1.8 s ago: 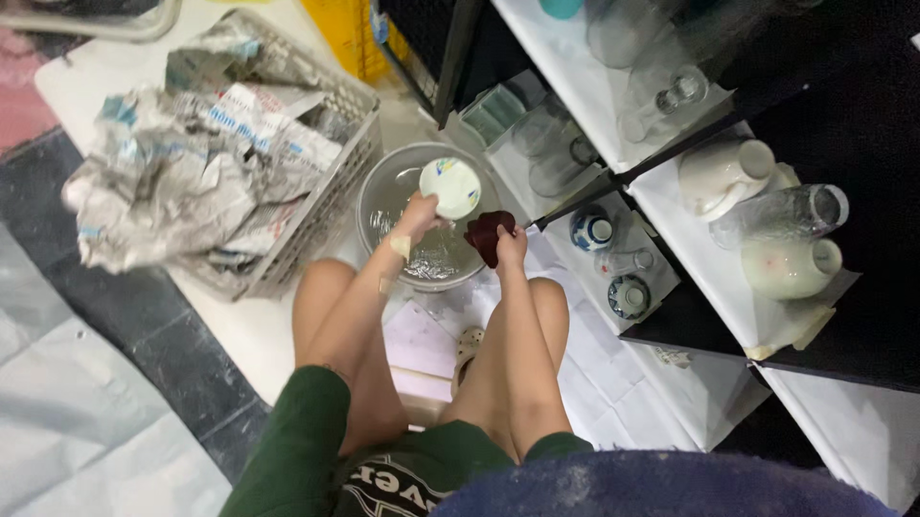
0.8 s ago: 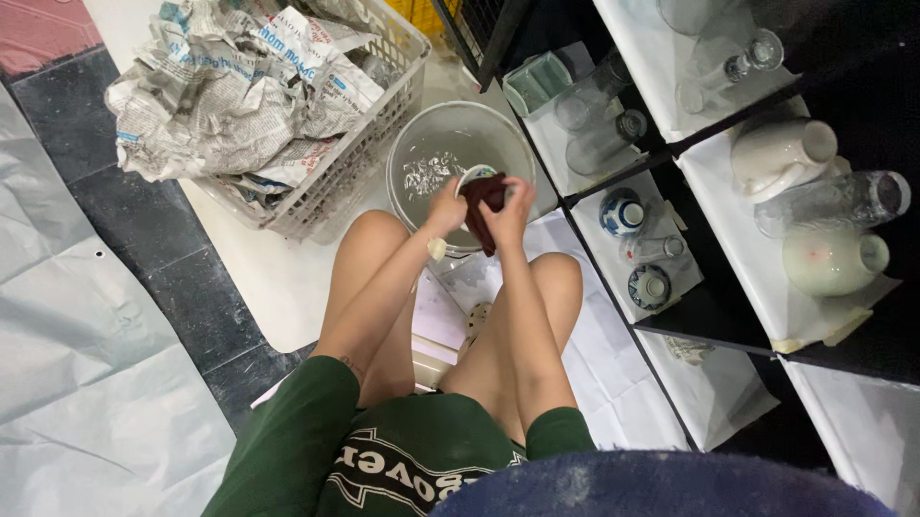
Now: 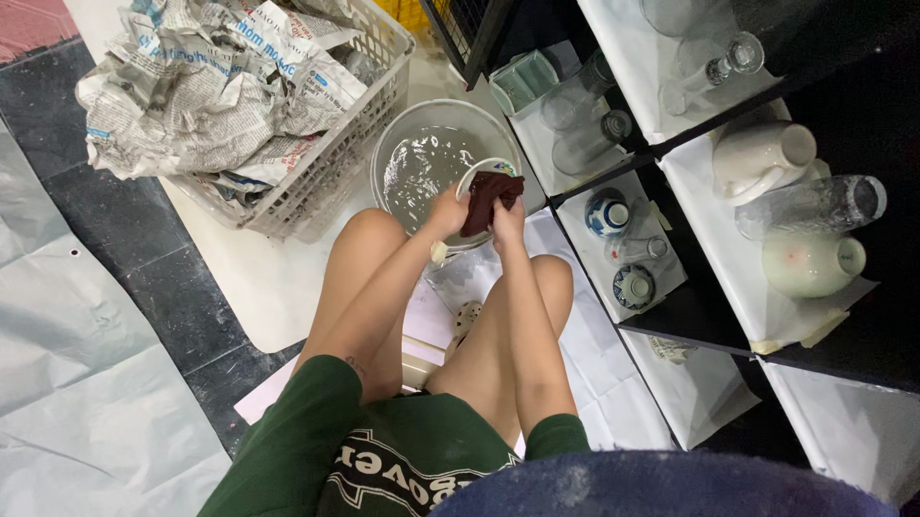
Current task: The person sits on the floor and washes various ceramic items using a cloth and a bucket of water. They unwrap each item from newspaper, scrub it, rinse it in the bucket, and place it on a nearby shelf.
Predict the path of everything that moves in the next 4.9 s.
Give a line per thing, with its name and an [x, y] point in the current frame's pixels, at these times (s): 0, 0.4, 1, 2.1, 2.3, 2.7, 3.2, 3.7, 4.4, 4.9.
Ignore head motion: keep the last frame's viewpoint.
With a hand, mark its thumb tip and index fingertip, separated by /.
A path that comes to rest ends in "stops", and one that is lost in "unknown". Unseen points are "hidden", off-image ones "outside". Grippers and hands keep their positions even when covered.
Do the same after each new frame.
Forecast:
white patterned ceramic bowl: [484, 184] [472, 187] [468, 179] [470, 194] [472, 192] [473, 198] [472, 197] [462, 173] [474, 172] [507, 183]
dark maroon scrubbing cloth: [490, 198] [492, 194] [478, 197] [471, 217] [475, 214] [478, 205] [468, 216] [486, 200] [467, 216] [470, 225]
left hand: [469, 190]/[468, 178] [444, 196]/[465, 160] [449, 184]/[453, 174] [439, 197]/[442, 192] [445, 196]/[448, 185] [460, 183]/[459, 178] [445, 196]/[456, 175] [441, 169]/[438, 169] [457, 184]/[453, 186] [477, 222]/[478, 185]
right hand: [496, 196]/[500, 187] [492, 212]/[494, 179] [486, 197]/[495, 175] [485, 218]/[486, 187] [491, 211]/[490, 178] [497, 202]/[497, 189] [482, 220]/[485, 179] [497, 202]/[504, 176] [496, 185]/[487, 179] [515, 198]/[508, 193]

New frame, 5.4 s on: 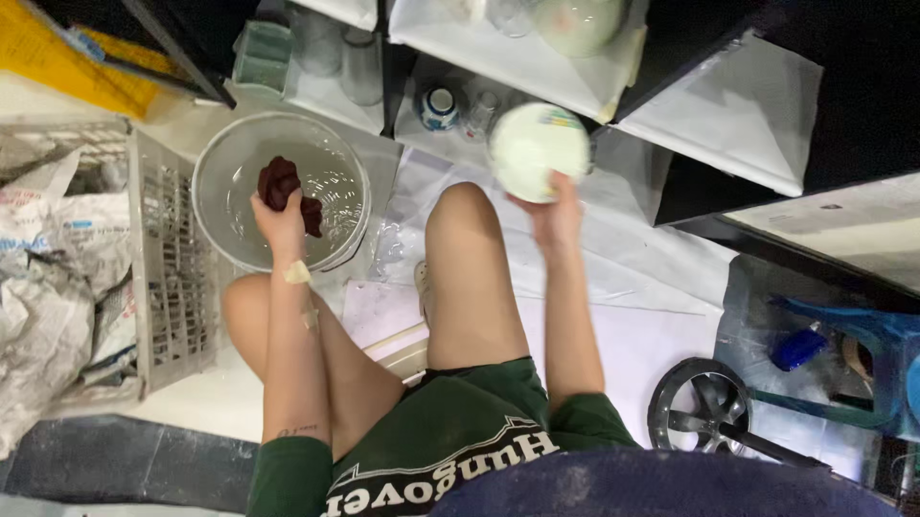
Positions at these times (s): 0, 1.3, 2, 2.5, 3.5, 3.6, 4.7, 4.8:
white patterned ceramic bowl: [539, 151] [728, 104] [676, 104] stops
dark maroon scrubbing cloth: [287, 192] [306, 201] [323, 200] [333, 199] [330, 211] [332, 210] [325, 211] [325, 213]
large crumpled newspaper with blue headline: outside outside outside outside [54, 162] stops
left hand: [296, 190]/[270, 183] [318, 202]/[288, 190] [336, 222]/[299, 187] [120, 314]/[5, 353] [194, 212]/[162, 210] [201, 221]/[172, 219] [128, 324]/[129, 326] [143, 330]/[121, 326]
right hand: [556, 177]/[544, 160] [717, 142]/[754, 99] [313, 192]/[314, 176] [318, 189]/[325, 179] [315, 205]/[324, 185] [317, 206]/[326, 184] [312, 212]/[320, 189] [310, 213]/[318, 190]

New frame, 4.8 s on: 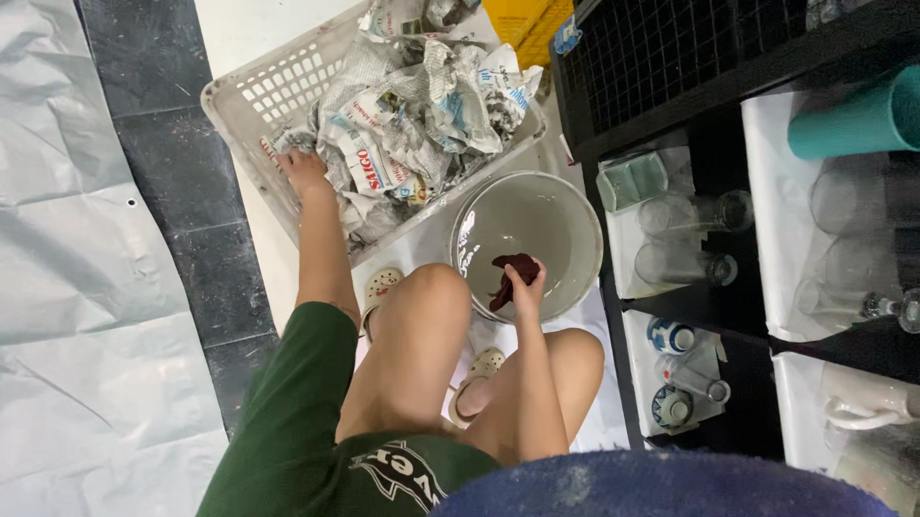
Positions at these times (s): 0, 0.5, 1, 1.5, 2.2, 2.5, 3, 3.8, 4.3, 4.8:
dark maroon scrubbing cloth: [515, 276] [514, 278] [527, 282] [557, 289] [526, 300] [532, 310] [528, 310] [524, 307] [524, 300] [531, 300]
small blue and white cup: hidden hidden hidden hidden [551, 263] [542, 268] [545, 269] [546, 272] [557, 253] [568, 256]
small newspaper wrapping sheet: [293, 141] [299, 133] [304, 109] [455, 172] [537, 253] [529, 258] [531, 259] [537, 253] [532, 244] [538, 255]
left hand: [318, 172]/[310, 152] [315, 174]/[311, 154] [295, 120]/[248, 73] [436, 180]/[430, 146] [520, 250]/[531, 240] [513, 244]/[524, 236] [514, 244]/[526, 240] [520, 248]/[531, 244] [516, 247]/[513, 245] [521, 268]/[519, 251]
right hand: [509, 266]/[529, 258] [514, 265]/[531, 258] [551, 267]/[543, 263] [560, 277]/[573, 267] [546, 278]/[554, 271] [539, 290]/[557, 275] [535, 289]/[559, 267] [531, 288]/[551, 267] [555, 280]/[557, 263] [576, 283]/[563, 265]

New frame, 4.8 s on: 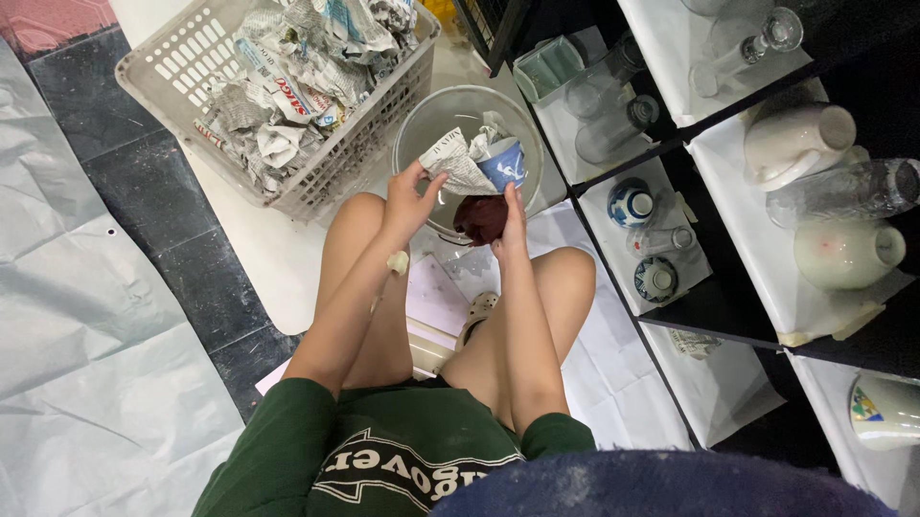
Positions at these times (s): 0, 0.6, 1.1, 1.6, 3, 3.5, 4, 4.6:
dark maroon scrubbing cloth: [480, 218] [491, 215] [488, 221] [488, 221] [469, 259] [479, 228] [487, 228] [463, 218]
small blue and white cup: [502, 164] [516, 163] [502, 170] [491, 169] [413, 171] [434, 177] [454, 188] [439, 203]
small newspaper wrapping sheet: [459, 159] [387, 123] [274, 132] stops
left hand: [445, 176]/[439, 161] [354, 125]/[340, 108] [244, 170]/[236, 166] [380, 151]/[372, 125] [396, 158]/[427, 169] [455, 187]/[412, 159] [451, 210]/[446, 166] [440, 215]/[429, 188]
right hand: [514, 185]/[502, 177] [540, 188]/[485, 192] [529, 194]/[479, 195] [511, 190]/[496, 187] [461, 238]/[464, 225] [479, 212]/[502, 192] [490, 208]/[511, 205] [460, 217]/[477, 204]

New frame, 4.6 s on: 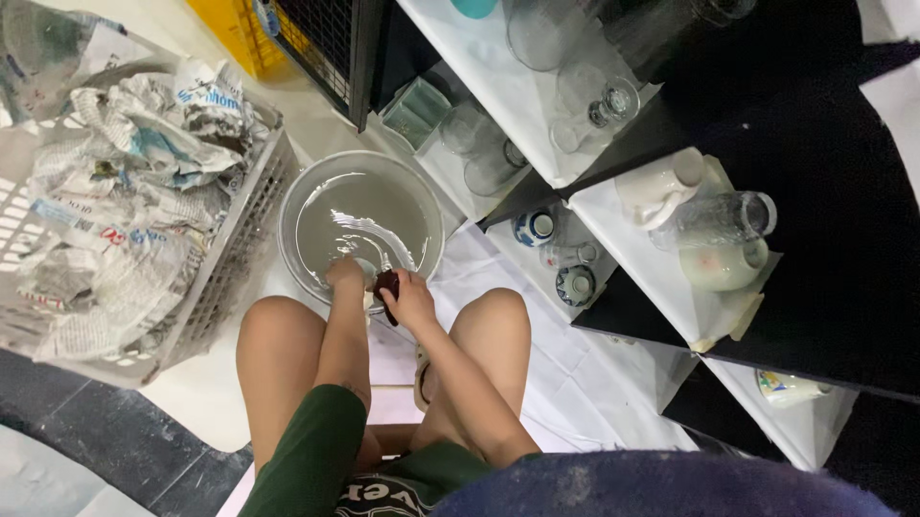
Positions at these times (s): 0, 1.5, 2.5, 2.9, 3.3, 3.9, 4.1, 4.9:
dark maroon scrubbing cloth: [387, 292] [419, 251] [389, 253] [371, 257] [398, 256] stops
small blue and white cup: [361, 274] [349, 265] [373, 267] [367, 267] [377, 267] [391, 267] [396, 267] [400, 252]
left hand: [365, 286]/[345, 262] [369, 287]/[327, 251] [400, 283]/[351, 246] [381, 270]/[345, 245] [396, 285]/[370, 244] [382, 254]/[391, 256] [388, 251]/[399, 254] [387, 253]/[392, 251]
right hand: [383, 292]/[396, 272] [438, 252]/[448, 242] [396, 266]/[400, 245] [385, 268]/[382, 248] [398, 254]/[389, 255] [405, 252]/[393, 256] [406, 251]/[395, 255] [404, 259]/[398, 255]

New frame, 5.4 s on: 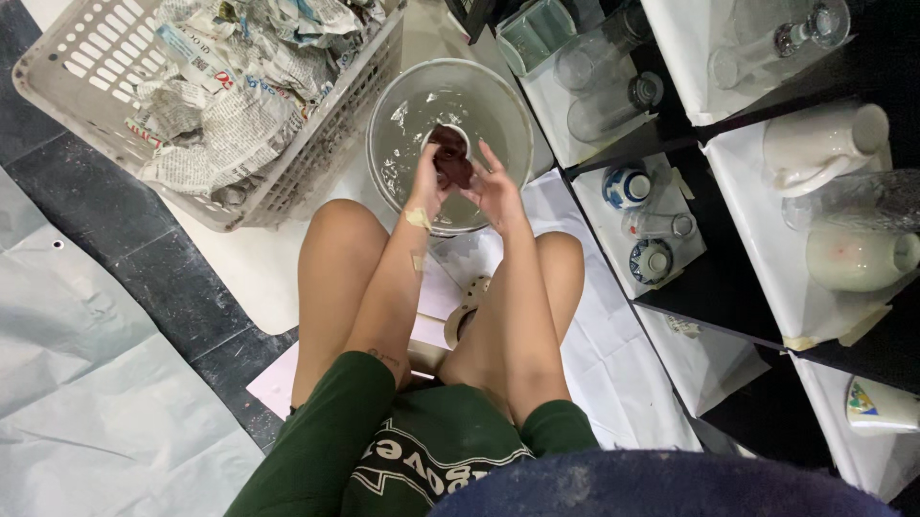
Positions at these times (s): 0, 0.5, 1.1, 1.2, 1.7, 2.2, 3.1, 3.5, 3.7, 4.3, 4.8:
dark maroon scrubbing cloth: [451, 158] [479, 165] [485, 167] [483, 166] [475, 167] [471, 167] [471, 176] [471, 175] [468, 165] stops
small blue and white cup: [450, 145] [479, 165] [485, 167] [483, 166] [475, 169] [474, 167] [471, 173] [473, 175] [468, 163] [474, 169] [476, 166]
left hand: [434, 146]/[447, 145] [466, 153]/[471, 142] [477, 163]/[475, 145] [474, 163]/[473, 145] [470, 161]/[469, 146] [462, 144]/[467, 149] [463, 161]/[461, 161] [463, 146]/[458, 156] [467, 151]/[470, 156] [470, 160]/[456, 153] [470, 152]/[466, 148]
right hand: [483, 179]/[479, 146] [488, 166]/[496, 159] [488, 164]/[492, 158] [487, 163]/[492, 155] [478, 166]/[486, 156] [483, 157]/[481, 154] [473, 167]/[477, 161] [482, 156]/[479, 148] [478, 160]/[478, 152] [480, 166]/[485, 156] [486, 157]/[480, 153]

